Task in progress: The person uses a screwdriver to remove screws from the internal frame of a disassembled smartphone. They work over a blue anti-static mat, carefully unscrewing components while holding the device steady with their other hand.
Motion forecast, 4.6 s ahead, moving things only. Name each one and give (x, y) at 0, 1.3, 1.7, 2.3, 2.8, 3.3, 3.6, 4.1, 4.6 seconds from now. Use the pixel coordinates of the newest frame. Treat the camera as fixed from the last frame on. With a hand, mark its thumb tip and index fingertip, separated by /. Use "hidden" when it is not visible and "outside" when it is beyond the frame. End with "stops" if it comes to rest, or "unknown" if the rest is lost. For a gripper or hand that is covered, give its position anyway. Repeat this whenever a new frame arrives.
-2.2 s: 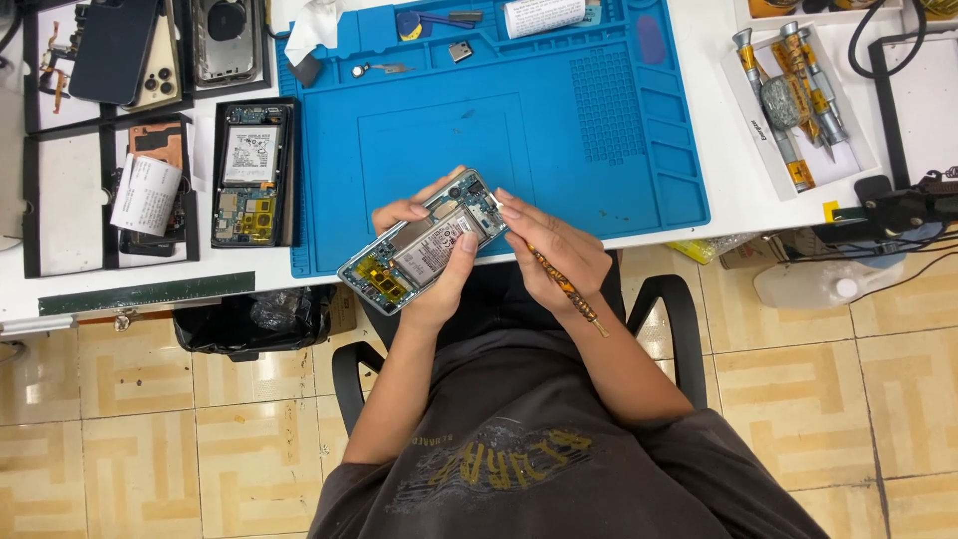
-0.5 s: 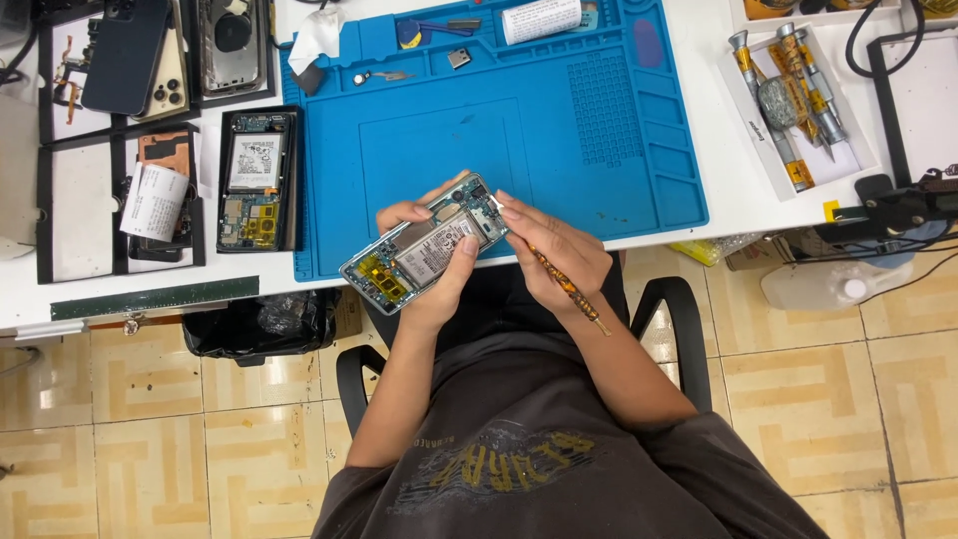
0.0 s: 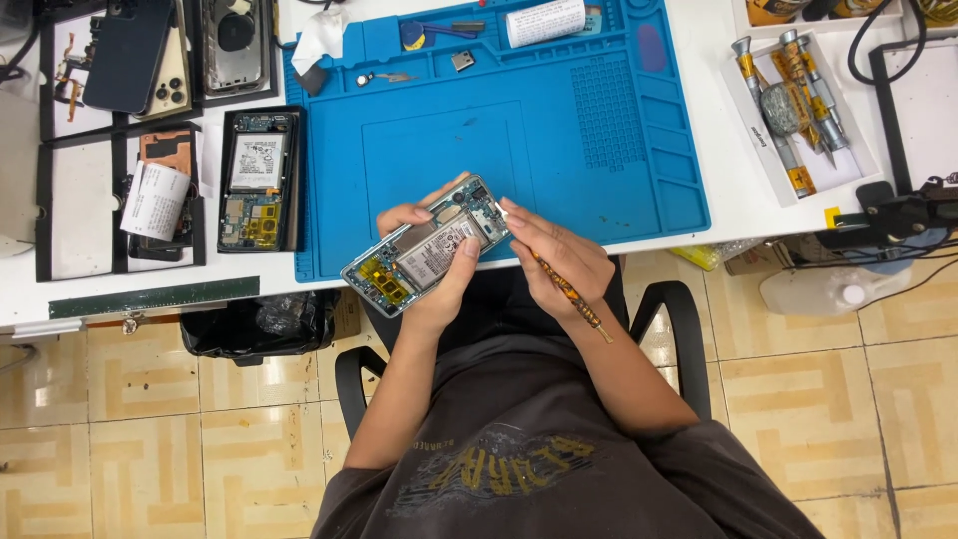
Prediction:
orange tape-wrapped precision screwdriver: (567, 293) (570, 295) (564, 294) (562, 296) (601, 286) (551, 206) (546, 195) (509, 204) (488, 190)
left hand: (478, 237)/(426, 223) (477, 235)/(425, 219) (477, 238)/(426, 222) (481, 237)/(429, 221) (474, 235)/(426, 221) (474, 229)/(429, 227) (476, 235)/(431, 225) (482, 233)/(448, 230) (484, 230)/(456, 211)
right hand: (510, 235)/(506, 228) (512, 239)/(508, 229) (503, 234)/(502, 227) (503, 235)/(503, 228) (539, 232)/(531, 226) (512, 204)/(509, 173) (496, 200)/(494, 183) (502, 196)/(495, 186) (507, 199)/(502, 193)

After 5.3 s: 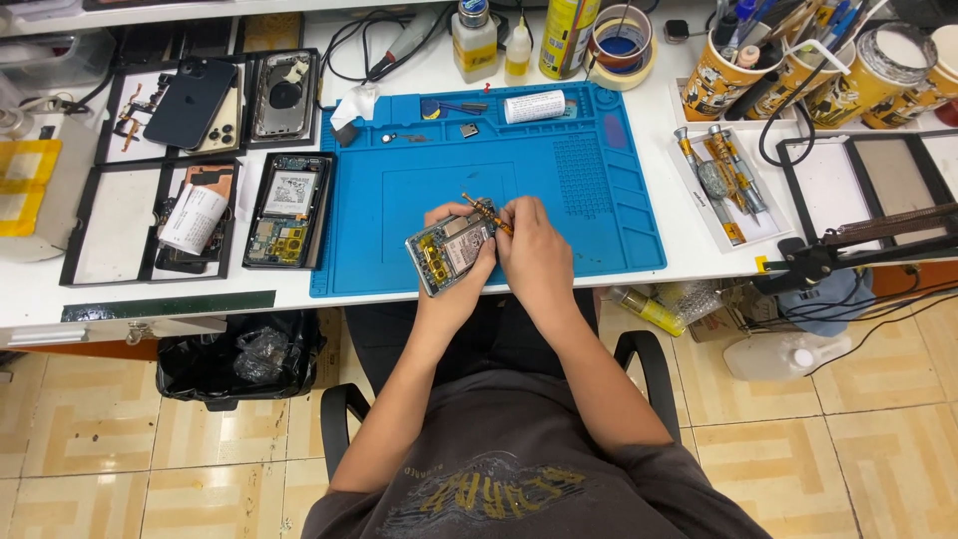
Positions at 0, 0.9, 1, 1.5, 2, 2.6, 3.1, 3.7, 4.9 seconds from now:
opened smartphone with exposed battery: (452, 250) (442, 222) (440, 223) (430, 216) (440, 222) (441, 230) (437, 233) stops
orange tape-wrapped precision screwdriver: (495, 219) (549, 390) (402, 495) (631, 239) (584, 251) (562, 273) (559, 279) (542, 278) (542, 282)
left hand: (490, 241)/(470, 215) (478, 218)/(451, 187) (481, 225)/(451, 192) (476, 214)/(450, 166) (491, 219)/(469, 169) (480, 227)/(459, 181) (470, 230)/(449, 185) stops
right hand: (504, 230)/(509, 226) (505, 328)/(486, 365) (354, 471)/(355, 430) (636, 191)/(559, 201) (536, 206)/(527, 195) (509, 231)/(510, 217) (511, 225)/(512, 215) (499, 217)/(497, 208) (502, 220)/(503, 214)

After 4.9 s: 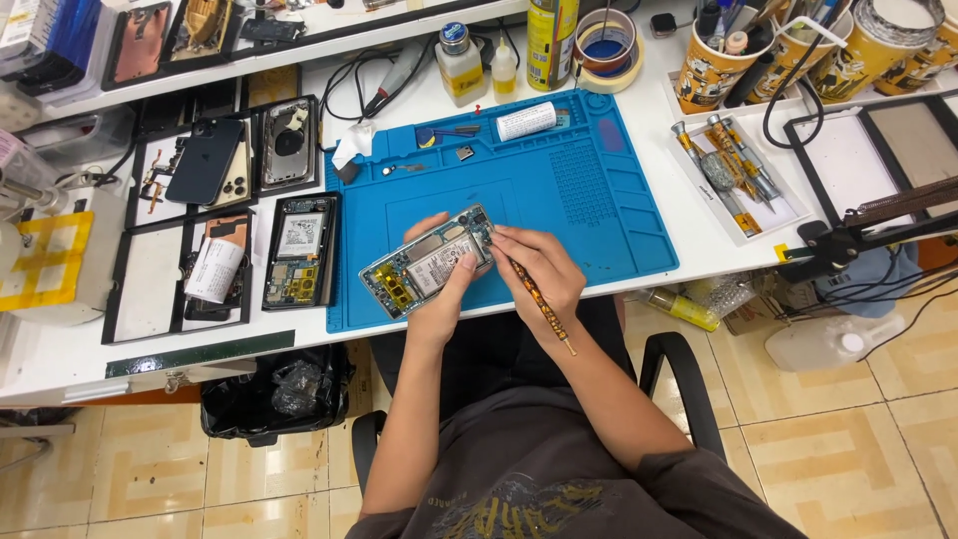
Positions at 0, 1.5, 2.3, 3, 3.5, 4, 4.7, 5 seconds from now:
orange tape-wrapped precision screwdriver: (539, 299) (538, 300) (538, 303) (536, 303) (538, 304) (539, 306) (537, 304) (554, 284)
left hand: (469, 252)/(442, 215) (463, 254)/(435, 222) (467, 257)/(437, 226) (472, 258)/(439, 230) (472, 259)/(435, 234) stops
right hand: (493, 241)/(491, 236) (492, 240)/(491, 234) (494, 242)/(493, 238) (491, 242)/(491, 241) (493, 244)/(493, 243) (492, 247)/(492, 245) (483, 252)/(489, 246) (525, 223)/(505, 208)

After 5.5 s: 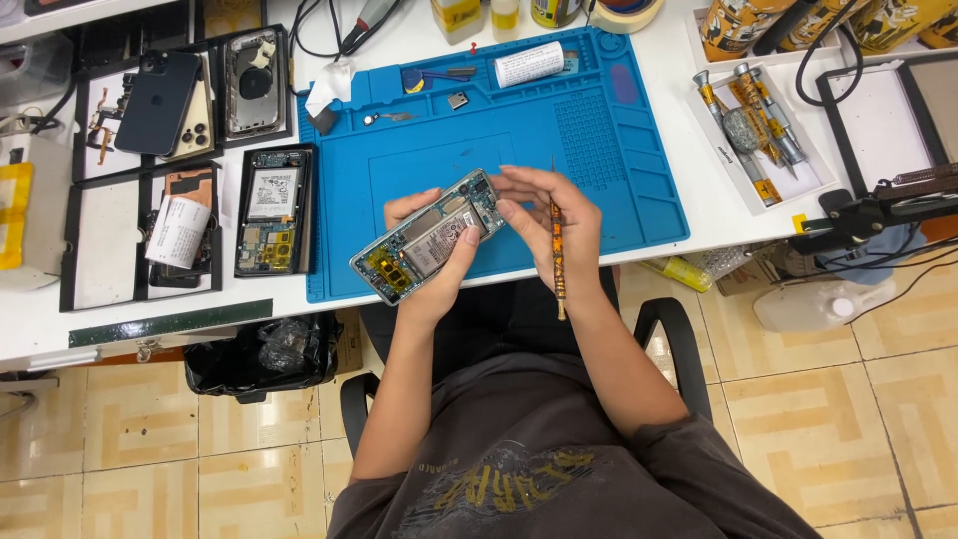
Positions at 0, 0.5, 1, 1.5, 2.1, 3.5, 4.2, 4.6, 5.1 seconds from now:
opened smartphone with exposed battery: (428, 237) (442, 240) (438, 238) (437, 238) (434, 237) (435, 241) (442, 243) (446, 232) (449, 232)
orange tape-wrapped precision screwdriver: (558, 255) (563, 244) (536, 248) (544, 251) (542, 248) (536, 246) (525, 242) (537, 234) (537, 230)
left hand: (476, 224)/(437, 203) (490, 228)/(459, 202) (485, 225)/(451, 198) (481, 227)/(447, 200) (480, 226)/(446, 197) (480, 234)/(454, 203) (483, 232)/(465, 197) (487, 232)/(470, 198) (494, 238)/(479, 201)
right hand: (498, 198)/(504, 168) (510, 187)/(514, 171) (506, 182)/(510, 171) (506, 185)/(506, 167) (504, 180)/(502, 166) (503, 181)/(498, 170) (506, 177)/(500, 179) (506, 175)/(507, 186) (509, 173)/(513, 188)

